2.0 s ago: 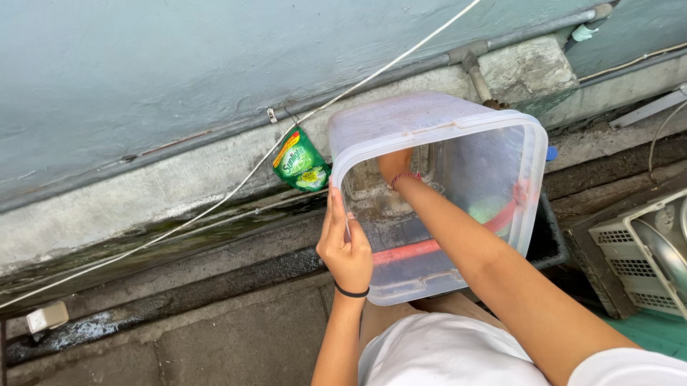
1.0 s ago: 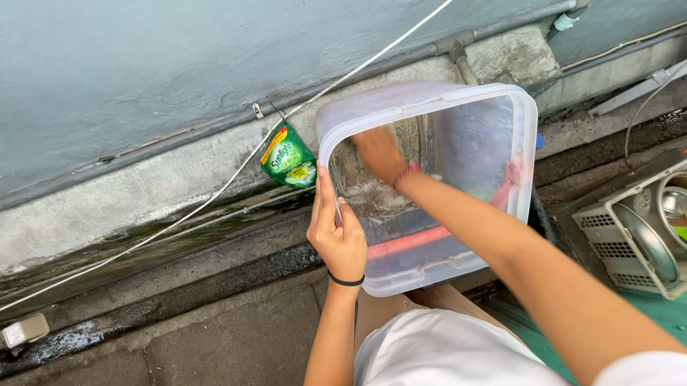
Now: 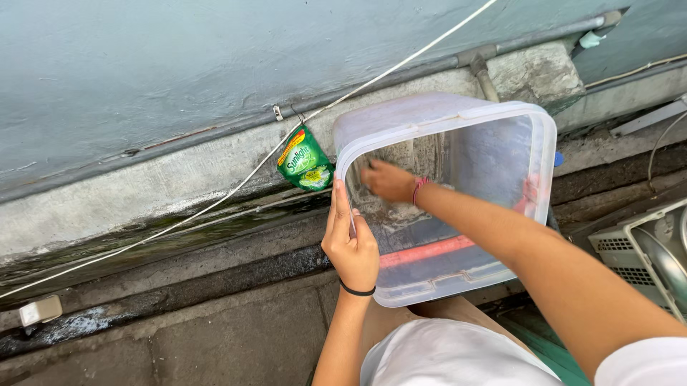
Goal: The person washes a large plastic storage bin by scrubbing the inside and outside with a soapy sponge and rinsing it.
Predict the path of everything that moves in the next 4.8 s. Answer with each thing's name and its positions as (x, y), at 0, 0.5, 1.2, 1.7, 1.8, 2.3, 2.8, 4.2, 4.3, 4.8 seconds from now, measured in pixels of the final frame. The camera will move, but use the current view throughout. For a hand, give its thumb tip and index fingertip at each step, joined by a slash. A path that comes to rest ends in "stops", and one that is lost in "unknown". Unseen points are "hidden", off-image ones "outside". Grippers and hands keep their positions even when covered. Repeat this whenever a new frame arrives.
translucent plastic bin with red handle: (442, 193) (438, 196) (437, 191) (433, 183) (434, 185) (434, 183) (407, 159) (482, 192) (472, 190) (437, 190)
dark soapy scouring sponge: (366, 172) (394, 171) (371, 193) (438, 184) (399, 204) (553, 250) (510, 211) hidden hidden hidden
left hand: (351, 214)/(336, 179) (353, 218)/(343, 182) (356, 222)/(348, 190) (355, 221)/(336, 194) (355, 220)/(337, 193) (347, 205)/(320, 175) (340, 180)/(304, 151) (415, 236)/(425, 197) (405, 239)/(416, 202) (347, 233)/(334, 206)
right hand: (377, 186)/(375, 180) (388, 188)/(391, 176) (370, 216)/(360, 198) (414, 207)/(425, 191) (383, 236)/(384, 211) (547, 264)/(546, 247) (513, 196)/(504, 198) (421, 196)/(421, 190) (416, 210)/(416, 206) (364, 211)/(362, 203)

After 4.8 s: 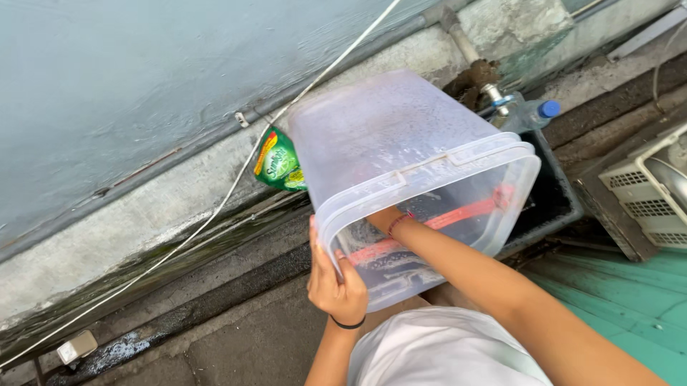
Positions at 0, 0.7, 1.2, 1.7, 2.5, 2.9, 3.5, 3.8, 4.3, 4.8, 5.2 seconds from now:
translucent plastic bin with red handle: (413, 188) (410, 191) (417, 199) (423, 208) (425, 219) (424, 216) (422, 225) (420, 223) (410, 224) stops
left hand: (330, 250)/(308, 229) (334, 253)/(303, 228) (334, 246)/(310, 214) (326, 239)/(298, 205) (327, 243)/(298, 208) (326, 242)/(298, 207) (326, 245)/(299, 207) (322, 242)/(294, 204) stops
right hand: (360, 200)/(356, 191) (358, 210)/(352, 202) (332, 193)/(325, 186) (333, 187)/(325, 183) (325, 140)/(328, 130) (350, 126)/(355, 120) (333, 158)/(326, 154) (342, 149)/(332, 138) (399, 125)/(402, 108) (393, 117)/(398, 108) (400, 128)/(403, 108)

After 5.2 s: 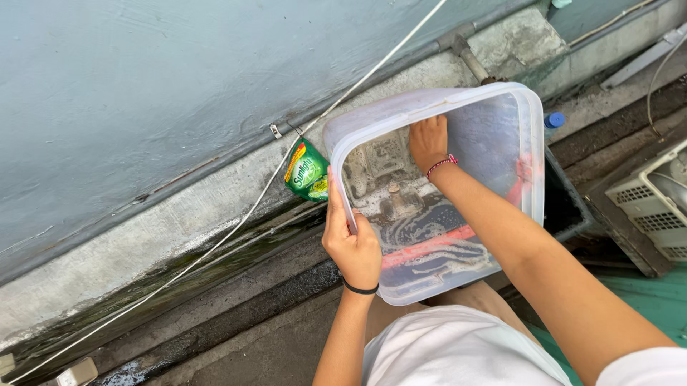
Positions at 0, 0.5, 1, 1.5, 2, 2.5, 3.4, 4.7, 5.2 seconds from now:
translucent plastic bin with red handle: (434, 190) (434, 189) (434, 189) (432, 189) (433, 189) (428, 193) (420, 191) (429, 190) (429, 193)
left hand: (350, 212)/(327, 171) (349, 210)/(328, 168) (353, 217)/(331, 176) (350, 215)/(328, 174) (351, 216)/(329, 173) (348, 217)/(327, 176) (345, 216)/(317, 176) (352, 210)/(333, 171) (361, 208)/(349, 172)
right hand: (410, 134)/(412, 117) (409, 127)/(412, 115) (396, 120)/(400, 115) (404, 127)/(411, 118) (408, 129)/(409, 118) (409, 127)/(405, 113) (427, 123)/(428, 120) (441, 165)/(441, 162) (454, 229)/(441, 217)

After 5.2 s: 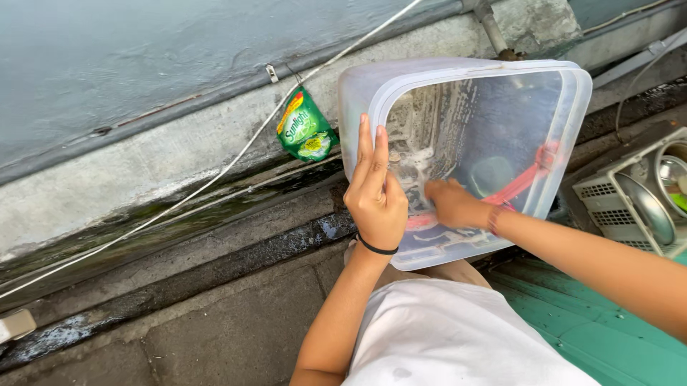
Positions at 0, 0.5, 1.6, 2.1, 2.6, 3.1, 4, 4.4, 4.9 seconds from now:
translucent plastic bin with red handle: (464, 159) (454, 140) (466, 148) (470, 151) (467, 157) (479, 150) (483, 150) (480, 144) (476, 147)
dark soapy scouring sponge: (433, 191) (417, 227) (397, 175) (389, 176) (381, 178) (382, 179) (429, 231) (442, 228) (465, 222)
left hand: (381, 169)/(381, 124) (377, 167)/(381, 125) (381, 174)/(388, 137) (385, 178)/(391, 141) (386, 180)/(392, 142) (391, 178)/(400, 141) (390, 172)/(399, 131) (388, 165)/(399, 120) (386, 163)/(397, 119)
right hand: (446, 211)/(434, 199) (425, 236)/(413, 226) (382, 196)/(396, 174) (423, 203)/(422, 190) (384, 204)/(371, 187) (368, 211)/(370, 200) (444, 238)/(425, 224) (463, 248)/(442, 234) (466, 243)/(462, 230)

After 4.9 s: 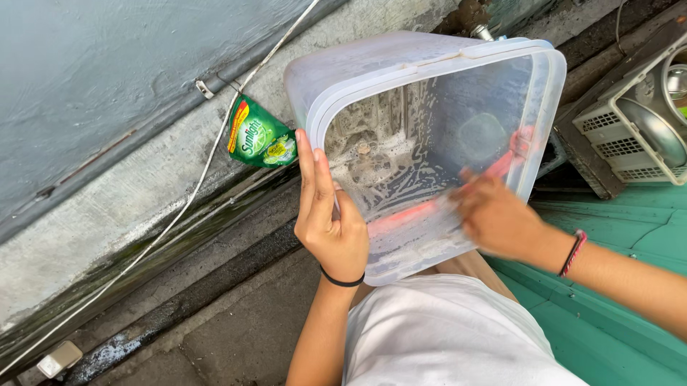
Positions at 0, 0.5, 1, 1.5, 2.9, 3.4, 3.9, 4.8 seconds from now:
translucent plastic bin with red handle: (425, 152) (437, 159) (452, 157) (439, 145) (443, 150) (439, 153) (428, 151) (436, 160)
dark soapy scouring sponge: (455, 204) (405, 231) (358, 252) hidden (338, 144) (344, 154) hidden hidden
left hand: (331, 187)/(320, 145) (338, 186)/(324, 144) (351, 174)/(324, 139) (342, 176)/(315, 146) (324, 171)/(300, 129) (322, 181)/(297, 138) (331, 186)/(295, 140) (336, 192)/(304, 145)
right hand: (459, 227)/(453, 213) (436, 243)/(409, 229) (359, 256)/(349, 243) (363, 268)/(359, 257) (352, 183)/(333, 136) (355, 164)/(339, 115) (295, 171)/(295, 171) (298, 83)/(297, 77)

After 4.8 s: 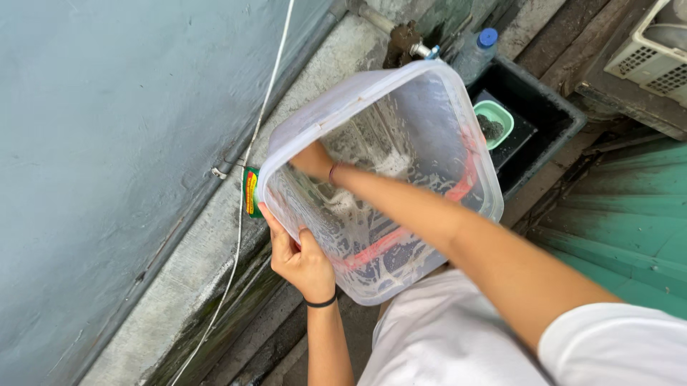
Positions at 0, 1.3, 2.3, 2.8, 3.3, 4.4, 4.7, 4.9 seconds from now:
translucent plastic bin with red handle: (380, 180) (376, 188) (374, 184) (371, 185) (374, 191) (367, 194) stops
right hand: (280, 144)/(280, 139) (289, 131)/(282, 131) (286, 143)/(295, 131) (292, 141)/(301, 127) (300, 170)/(296, 164) (316, 149)/(302, 134) (336, 125)/(332, 118) (310, 169)/(299, 160)

